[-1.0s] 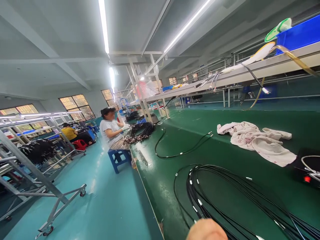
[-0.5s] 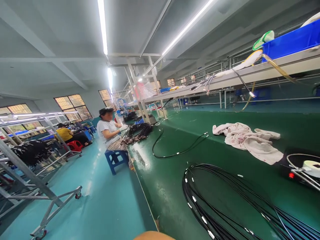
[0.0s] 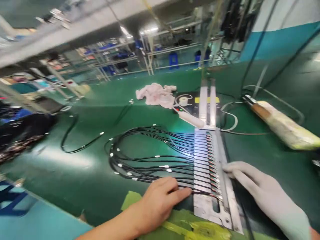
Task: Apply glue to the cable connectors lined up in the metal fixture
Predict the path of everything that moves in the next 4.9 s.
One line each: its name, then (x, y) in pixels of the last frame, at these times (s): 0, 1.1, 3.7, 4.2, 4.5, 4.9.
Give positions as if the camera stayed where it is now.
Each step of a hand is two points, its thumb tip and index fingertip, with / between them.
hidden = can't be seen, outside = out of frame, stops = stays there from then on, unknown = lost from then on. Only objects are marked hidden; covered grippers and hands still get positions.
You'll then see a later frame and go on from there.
glue syringe with printed label: (250, 101) (250, 101) hidden hidden outside (291, 136)
plastic-wrapped yellow and orange syringe holder: (284, 127) (284, 127) (239, 151) (262, 115) stops
left hand: (175, 195)/(191, 191) (183, 193)/(198, 192) (249, 139)/(244, 138) (266, 140)/(263, 129) (201, 128)/(199, 127) (201, 130)/(197, 131)

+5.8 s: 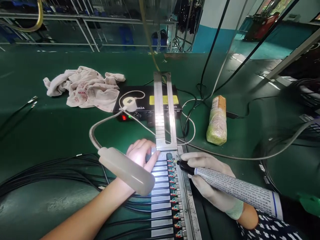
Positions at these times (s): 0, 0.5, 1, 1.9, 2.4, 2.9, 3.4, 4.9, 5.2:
glue syringe with printed label: (234, 187) (232, 184) (235, 185) (236, 185) (233, 183) (240, 189) (239, 190) (244, 197) (245, 198)
right hand: (193, 174)/(189, 166) (190, 173)/(188, 165) (192, 173)/(189, 166) (193, 173)/(189, 166) (192, 171)/(189, 163) (196, 179)/(191, 170) (195, 179)/(190, 171) (198, 186)/(192, 175) (199, 187)/(193, 177)

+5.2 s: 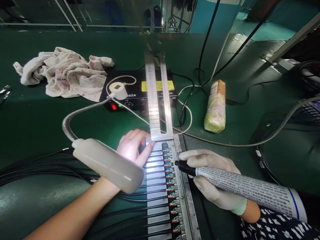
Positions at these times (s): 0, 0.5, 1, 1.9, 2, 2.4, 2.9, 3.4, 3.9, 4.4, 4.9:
glue syringe with printed label: (244, 187) (244, 187) (257, 197) (250, 199) (250, 199) (248, 198) (250, 210) (249, 208) (247, 205) (252, 217) (251, 217)
right hand: (196, 176)/(189, 167) (195, 176)/(188, 166) (202, 179)/(195, 167) (199, 186)/(191, 174) (199, 185)/(190, 174) (197, 184)/(189, 171) (203, 194)/(193, 182) (203, 193)/(193, 180) (201, 189)/(191, 177) (206, 201)/(195, 187) (206, 200)/(195, 188)

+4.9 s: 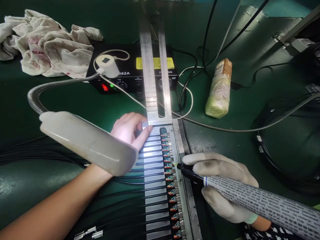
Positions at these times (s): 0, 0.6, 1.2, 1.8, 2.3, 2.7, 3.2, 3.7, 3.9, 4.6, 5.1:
glue syringe with printed label: (255, 199) (253, 197) (270, 218) (257, 210) (259, 213) (258, 209) (263, 224) (262, 221) (263, 224) (264, 222) (271, 239)
right hand: (205, 183)/(195, 171) (204, 181)/(192, 168) (214, 193)/(206, 179) (207, 189)/(196, 177) (209, 192)/(199, 180) (207, 190)/(198, 176) (209, 202)/(200, 189) (208, 200)/(198, 186) (209, 202)/(199, 188) (207, 197)/(199, 184) (212, 210)/(204, 198)

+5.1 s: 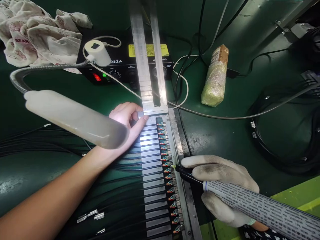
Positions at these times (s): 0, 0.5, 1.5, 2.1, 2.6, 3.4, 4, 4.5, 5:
glue syringe with printed label: (255, 206) (256, 207) (269, 224) (261, 220) (262, 221) (265, 232) (266, 231) (264, 228) (269, 236)
right hand: (205, 187)/(197, 176) (207, 186)/(196, 178) (215, 199)/(207, 187) (208, 195)/(199, 187) (208, 196)/(200, 188) (212, 202)/(203, 196) (212, 202)/(203, 200) (213, 199)/(202, 194) (217, 208)/(205, 199)

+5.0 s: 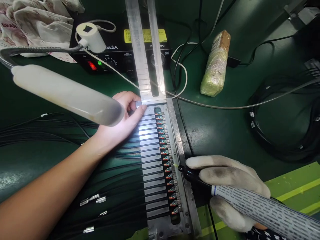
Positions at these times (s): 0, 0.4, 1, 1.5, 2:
glue syringe with printed label: (260, 209) (262, 217) (261, 219) (259, 213) (261, 219)
right hand: (213, 189)/(201, 180) (210, 187)/(198, 185) (212, 193)/(200, 188) (210, 190)/(199, 181) (212, 194)/(200, 186)

